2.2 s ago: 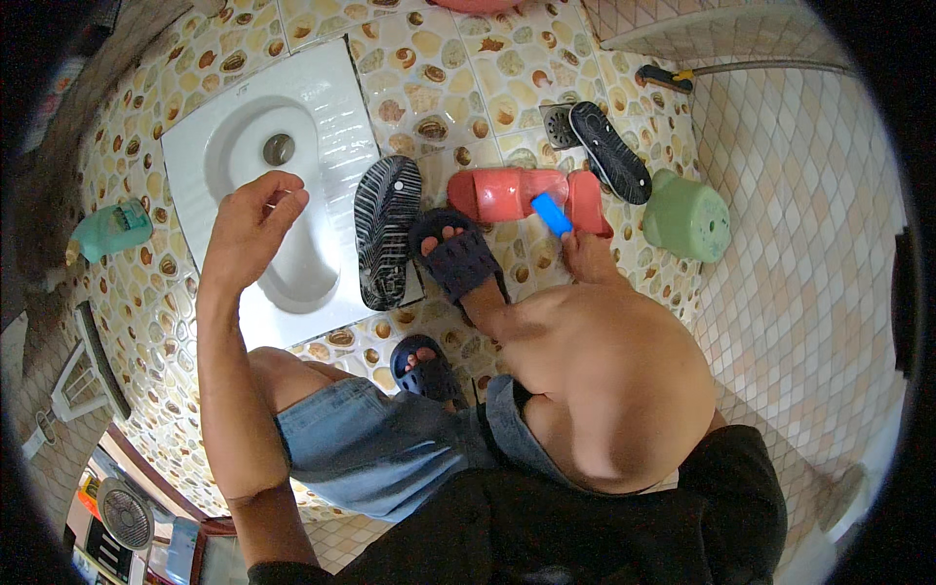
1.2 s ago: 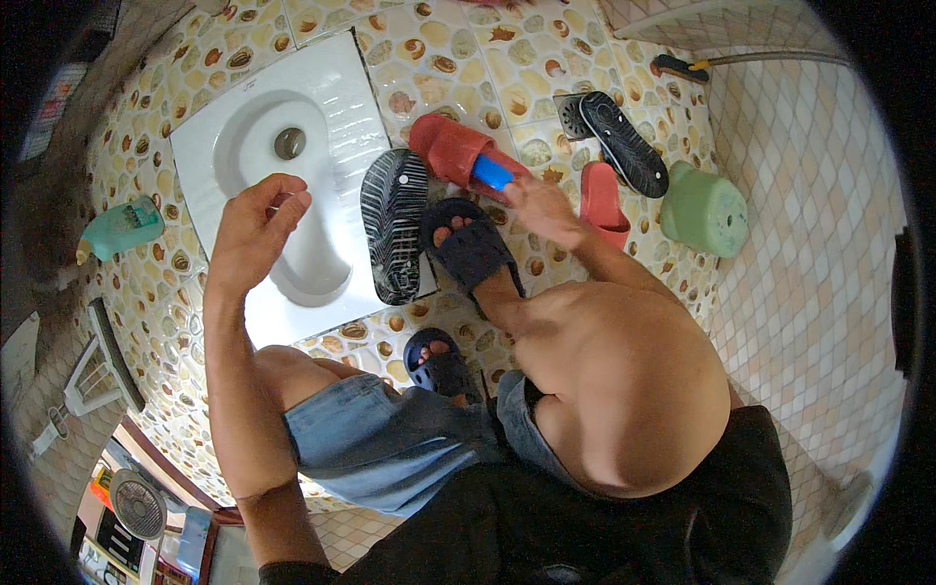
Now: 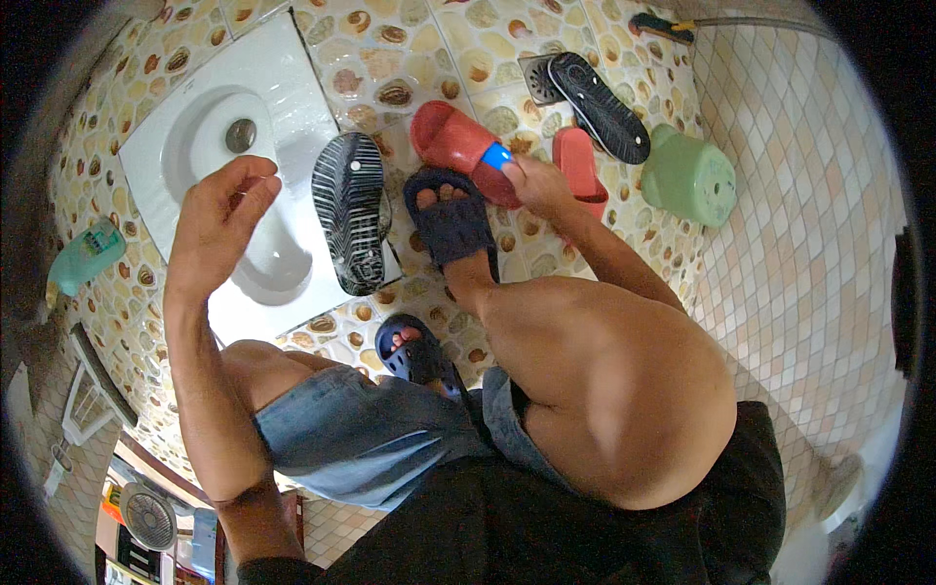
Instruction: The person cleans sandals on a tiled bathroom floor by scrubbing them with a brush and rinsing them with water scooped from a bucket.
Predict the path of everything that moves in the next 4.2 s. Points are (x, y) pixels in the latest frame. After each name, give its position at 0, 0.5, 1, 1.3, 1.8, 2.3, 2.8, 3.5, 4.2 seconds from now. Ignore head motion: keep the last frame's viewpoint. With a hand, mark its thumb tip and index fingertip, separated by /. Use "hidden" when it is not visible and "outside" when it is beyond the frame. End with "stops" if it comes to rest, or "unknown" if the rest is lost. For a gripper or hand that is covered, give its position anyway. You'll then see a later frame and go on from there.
blue and orange scrub brush: (505, 161) (545, 205) (491, 193) (493, 196) (526, 187) (516, 187) (530, 182) (513, 186) (536, 204)
left hand: (276, 183)/(274, 178) (284, 160)/(280, 156) (277, 171)/(278, 164) (287, 168)/(286, 164) (276, 164)/(274, 160) (307, 156)/(305, 153) (302, 153)/(302, 148) (296, 146)/(295, 142) (311, 137)/(308, 136)
right hand: (517, 180)/(528, 186) (552, 213)/(550, 214) (498, 208)/(501, 219) (501, 213)/(505, 221) (525, 207)/(531, 219) (526, 201)/(528, 220) (534, 193)/(539, 197) (519, 203)/(523, 213) (531, 217)/(535, 225)

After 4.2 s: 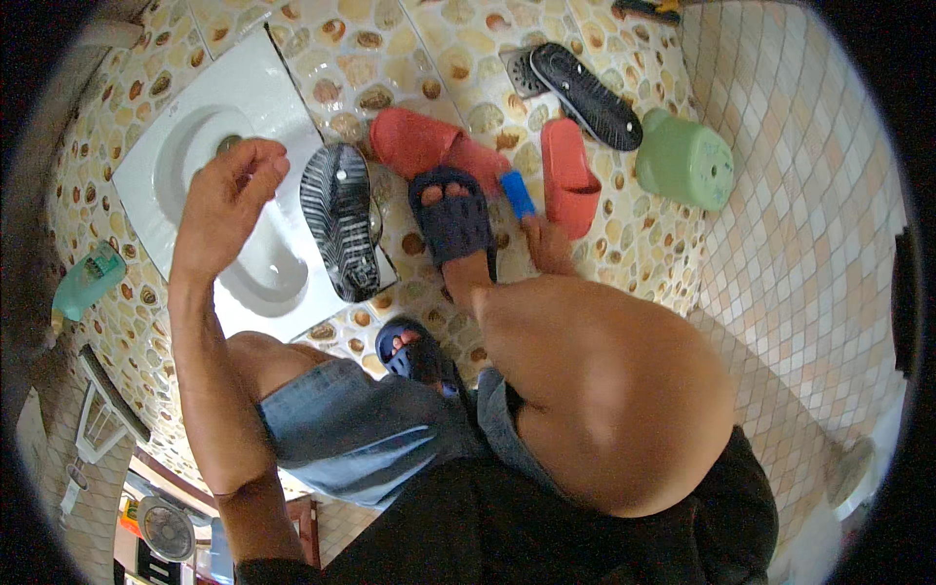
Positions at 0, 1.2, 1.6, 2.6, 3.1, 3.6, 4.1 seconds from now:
blue and orange scrub brush: (521, 202) (505, 196) (442, 143) (432, 89) (393, 131) (391, 132) (401, 117)
left hand: (280, 165)/(280, 162) (269, 185)/(266, 183) (182, 178)/(193, 177) (155, 234)/(167, 235) (327, 315)/(318, 296) (333, 290)/(321, 273) (347, 294)/(338, 276)
right hand: (516, 215)/(521, 223) (511, 213)/(516, 223) (466, 148)/(482, 151) (454, 82)/(473, 75) (411, 105)/(423, 90) (405, 113)/(419, 98) (417, 101)/(426, 94)

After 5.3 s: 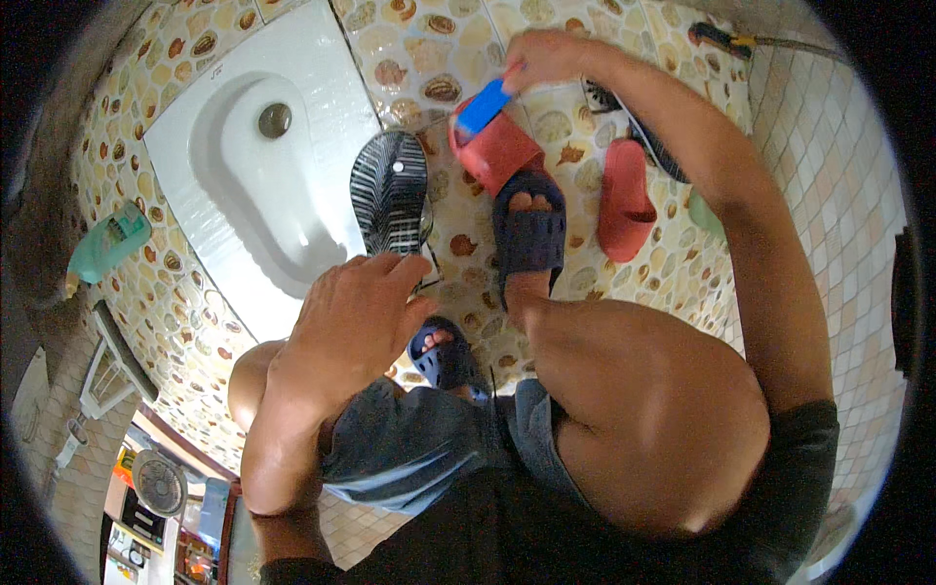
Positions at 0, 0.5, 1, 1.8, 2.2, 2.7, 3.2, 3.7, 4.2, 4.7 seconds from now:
blue and orange scrub brush: (490, 99) (459, 130) (448, 142) (486, 162) (469, 196) (520, 127) (498, 109) (528, 138) (558, 168) (450, 115)
left hand: (428, 304)/(420, 273) (423, 304)/(412, 279) (436, 306)/(424, 279) (419, 313)/(408, 286) (419, 313)/(407, 287) (430, 316)/(420, 286) (405, 305)/(393, 280) (430, 310)/(421, 282) (446, 302)/(438, 273) (427, 299)/(416, 271)
right hand: (508, 107)/(518, 97) (481, 118)/(499, 103) (472, 119)/(479, 105) (517, 147)/(524, 137) (485, 188)/(492, 173) (544, 129)/(555, 121) (528, 125)/(531, 135) (549, 157)/(543, 165) (569, 160)/(561, 181) (481, 112)/(495, 106)

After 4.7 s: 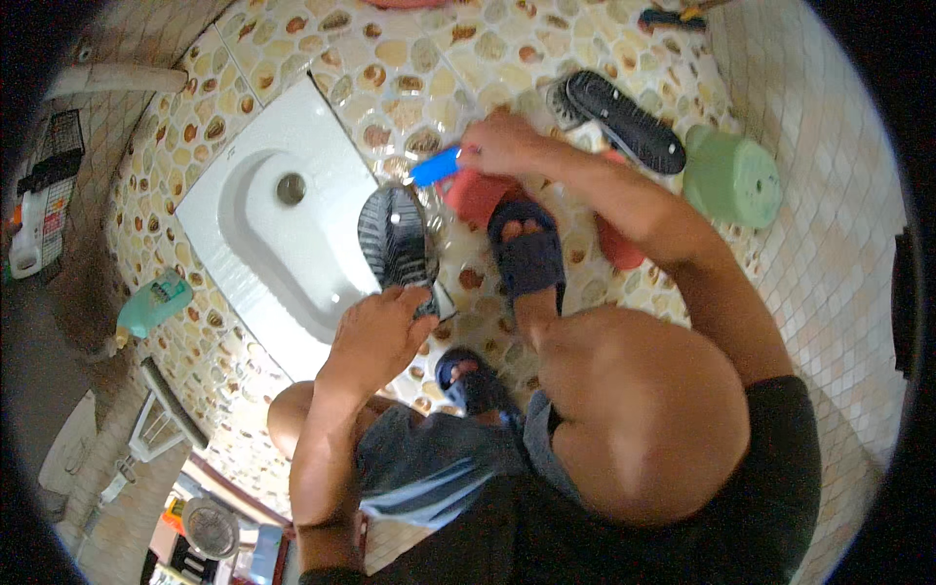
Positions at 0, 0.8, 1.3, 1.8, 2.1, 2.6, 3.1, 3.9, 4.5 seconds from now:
blue and orange scrub brush: (445, 162) (408, 108) (321, 93) (254, 195) (281, 167) (370, 157) (469, 105) (487, 106) (419, 119)
orange plastic water dipper: hidden outside outside outside outside outside (554, 100) (574, 90) (479, 127)
left hand: (435, 325)/(426, 303) (427, 130)/(457, 138) (344, 116)/(365, 115) (257, 230)/(274, 222) (280, 201)/(296, 205) (365, 178)/(365, 164) (488, 124)/(484, 125) (502, 100)/(523, 118) (426, 135)/(443, 140)
right hand: (469, 155)/(484, 147) (463, 122)/(449, 102) outside outside outside outside (631, 89)/(630, 103) (648, 84)/(643, 96) (544, 116)/(539, 122)

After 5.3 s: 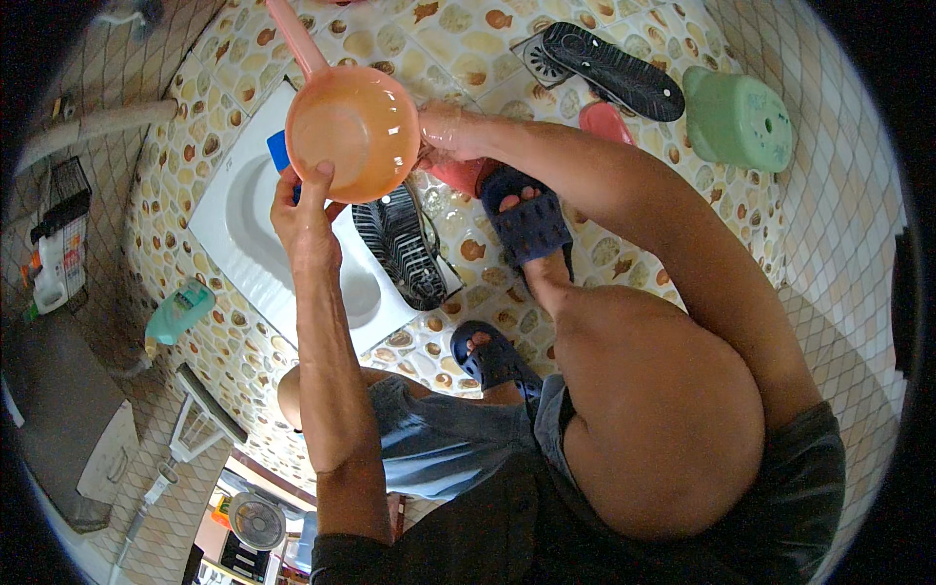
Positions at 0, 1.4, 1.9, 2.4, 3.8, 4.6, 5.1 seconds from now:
blue and orange scrub brush: (282, 158) (287, 140) (285, 183) (253, 221) (349, 259) (377, 182) (370, 159)
black flip-flop: (399, 243) (399, 243) (399, 243) (399, 243) (388, 247) (390, 163) (364, 136)
orange plastic water dipper: (351, 132) (412, 109) hidden hidden (439, 146) (446, 103) (430, 92)
left hand: (324, 164)/(317, 159) (310, 164)/(305, 148) (261, 223)/(263, 191) (240, 265)/(251, 231) (340, 270)/(334, 282) (369, 202)/(371, 207) (378, 174)/(377, 199)
right hand: (382, 133)/(386, 148) (509, 60)/(490, 54) outside unknown

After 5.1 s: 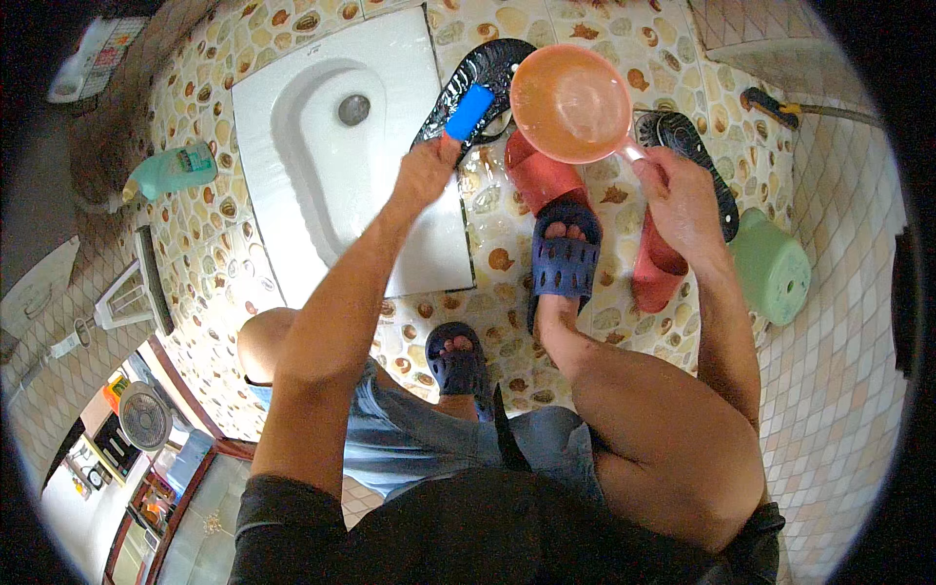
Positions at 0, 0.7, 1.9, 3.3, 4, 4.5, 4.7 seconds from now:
blue and orange scrub brush: (462, 123) (451, 81) (459, 104) (537, 60) (528, 45) (534, 79) (531, 119)
black flip-flop: (471, 99) (474, 100) (483, 87) (477, 85) (472, 77) (475, 89) (475, 89)
orange plastic water dipper: (572, 104) (546, 63) hidden (641, 48) (613, 48) (702, 13) hidden
left hand: (465, 141)/(444, 162) (453, 100)/(439, 116) (454, 117)/(457, 155) (535, 65)/(514, 85) (530, 57)/(521, 66) (526, 100)/(521, 98) (522, 135)/(515, 130)
right hand: (643, 165)/(646, 158) (624, 114)/(636, 116) (715, 7)/outside (725, 135)/(717, 139) (688, 119)/(685, 117) (784, 122)/(768, 111) unknown

